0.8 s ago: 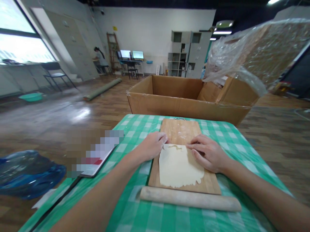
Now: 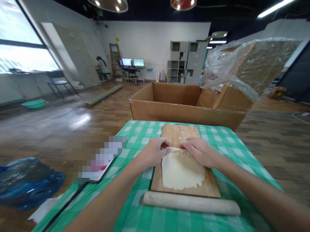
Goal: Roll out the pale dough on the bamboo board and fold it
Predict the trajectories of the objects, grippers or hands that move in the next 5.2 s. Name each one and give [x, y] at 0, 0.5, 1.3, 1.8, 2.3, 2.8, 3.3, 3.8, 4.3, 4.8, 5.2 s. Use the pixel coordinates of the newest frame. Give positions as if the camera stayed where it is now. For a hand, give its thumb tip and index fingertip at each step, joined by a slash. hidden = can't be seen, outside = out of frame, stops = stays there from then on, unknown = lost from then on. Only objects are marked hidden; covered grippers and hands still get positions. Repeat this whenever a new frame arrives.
pale dough sheet: [181, 169] [180, 163] [180, 162] [180, 162] [179, 163] [179, 162] [178, 163] [176, 165] [173, 164] [172, 158] [173, 153]
left hand: [172, 149]/[170, 150] [169, 148]/[170, 144] [175, 146]/[173, 147] [172, 148]/[174, 145] [172, 142]/[171, 146] [172, 141]/[171, 144] [173, 142]/[172, 144] [174, 145]/[172, 147] [173, 146]/[172, 148] [171, 142]/[170, 144] [170, 139]/[168, 142]
right hand: [183, 144]/[184, 153] [172, 144]/[174, 148] [173, 140]/[177, 147] [174, 138]/[178, 145] [170, 146]/[179, 149] [171, 143]/[178, 150] [174, 142]/[184, 149] [173, 146]/[183, 151] [176, 146]/[180, 150] [179, 143]/[183, 146] [181, 136]/[183, 140]

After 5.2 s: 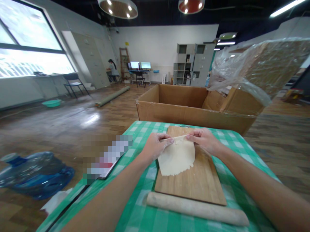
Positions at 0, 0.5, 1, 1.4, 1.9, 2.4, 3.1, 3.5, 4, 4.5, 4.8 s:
pale dough sheet: [177, 155] [183, 153] [184, 163] [182, 162] [182, 164] [182, 165] [183, 168] [182, 167] [179, 167] [179, 168] [177, 163]
left hand: [175, 140]/[172, 143] [177, 145]/[175, 148] [178, 143]/[175, 143] [175, 142]/[173, 140] [173, 145]/[173, 142] [175, 145]/[172, 143] [177, 144]/[176, 148] [178, 144]/[175, 147] [178, 145]/[176, 149] [178, 146]/[176, 150] [175, 142]/[173, 146]
right hand: [185, 138]/[188, 143] [186, 134]/[184, 136] [180, 144]/[182, 145] [181, 142]/[180, 143] [183, 145]/[179, 143] [183, 144]/[181, 148] [178, 144]/[183, 152] [180, 142]/[182, 149] [181, 145]/[176, 143] [177, 146]/[179, 150] [180, 146]/[178, 145]

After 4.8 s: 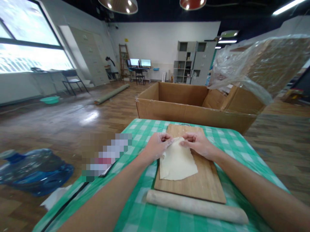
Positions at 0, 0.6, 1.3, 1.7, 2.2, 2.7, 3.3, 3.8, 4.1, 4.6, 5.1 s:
pale dough sheet: [177, 161] [177, 155] [176, 151] [177, 149] [185, 160] [184, 165] [184, 166] [184, 166] [184, 166] [183, 164] [180, 164]
left hand: [175, 141]/[173, 145] [173, 137]/[171, 140] [169, 133]/[167, 137] [170, 134]/[169, 135] [179, 140]/[178, 141] [177, 143]/[176, 143] [177, 144]/[175, 143] [175, 145]/[175, 144] [177, 144]/[175, 144] [179, 144]/[177, 141] [178, 143]/[177, 146]
right hand: [180, 144]/[178, 143] [179, 142]/[178, 144] [179, 144]/[179, 143] [183, 136]/[181, 136] [182, 142]/[179, 137] [180, 143]/[176, 143] [179, 148]/[174, 149] [177, 143]/[185, 152] [177, 145]/[178, 149] [178, 143]/[182, 149] [180, 145]/[178, 147]

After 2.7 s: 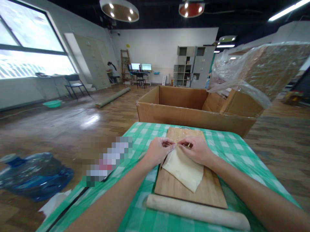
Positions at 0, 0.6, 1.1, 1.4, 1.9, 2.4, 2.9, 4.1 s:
pale dough sheet: [185, 169] [184, 170] [184, 170] [185, 170] [184, 168] [181, 168] [179, 167] [178, 165]
right hand: [180, 147]/[177, 146] [179, 151]/[174, 153] [178, 147]/[185, 155] [178, 149]/[178, 152] [179, 147]/[183, 152] [180, 149]/[179, 151] [182, 149]/[175, 150] [182, 142]/[188, 154]

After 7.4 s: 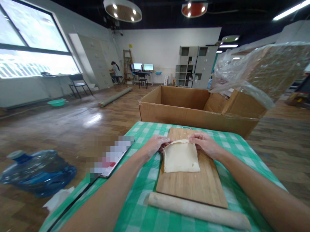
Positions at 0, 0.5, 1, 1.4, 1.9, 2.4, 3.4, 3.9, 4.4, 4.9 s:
pale dough sheet: [181, 157] [184, 165] [186, 162] [184, 160] [184, 161] [182, 167] [178, 164] [177, 161] [175, 149] [174, 151]
left hand: [172, 141]/[173, 146] [180, 149]/[180, 147] [176, 146]/[176, 145] [175, 146]/[173, 143] [178, 147]/[176, 146] [180, 149]/[179, 154] [180, 146]/[179, 151] [177, 143]/[176, 148] [166, 134]/[167, 137] [172, 136]/[175, 138]
right hand: [187, 141]/[190, 143] [181, 146]/[186, 153] [184, 144]/[185, 149] [186, 144]/[190, 150] [185, 146]/[190, 151] [182, 149]/[185, 154] [182, 146]/[187, 151] [184, 142]/[188, 150] [185, 147]/[185, 150] [189, 142]/[188, 145]

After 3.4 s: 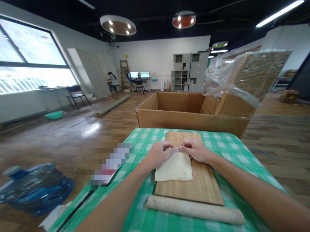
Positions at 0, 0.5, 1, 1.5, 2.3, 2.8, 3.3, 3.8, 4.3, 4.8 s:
pale dough sheet: [175, 166] [174, 164] [171, 152] [170, 154] [171, 151] [172, 153] [170, 150] [164, 148] [166, 147] [170, 144]
left hand: [176, 149]/[176, 153] [173, 146]/[173, 151] [163, 138]/[164, 141] [168, 140]/[171, 142] [164, 136]/[169, 135] [166, 137]/[169, 137] [160, 136]/[168, 136] [154, 137]/[162, 136] [157, 136]/[166, 136] [170, 152]/[173, 139]
right hand: [178, 149]/[183, 154] [180, 145]/[184, 152] [180, 149]/[182, 152] [184, 145]/[184, 148] [177, 148]/[181, 154] [179, 141]/[182, 153] [176, 160]/[176, 158] [177, 163]/[176, 150] [176, 155]/[176, 142] [180, 147]/[181, 136]

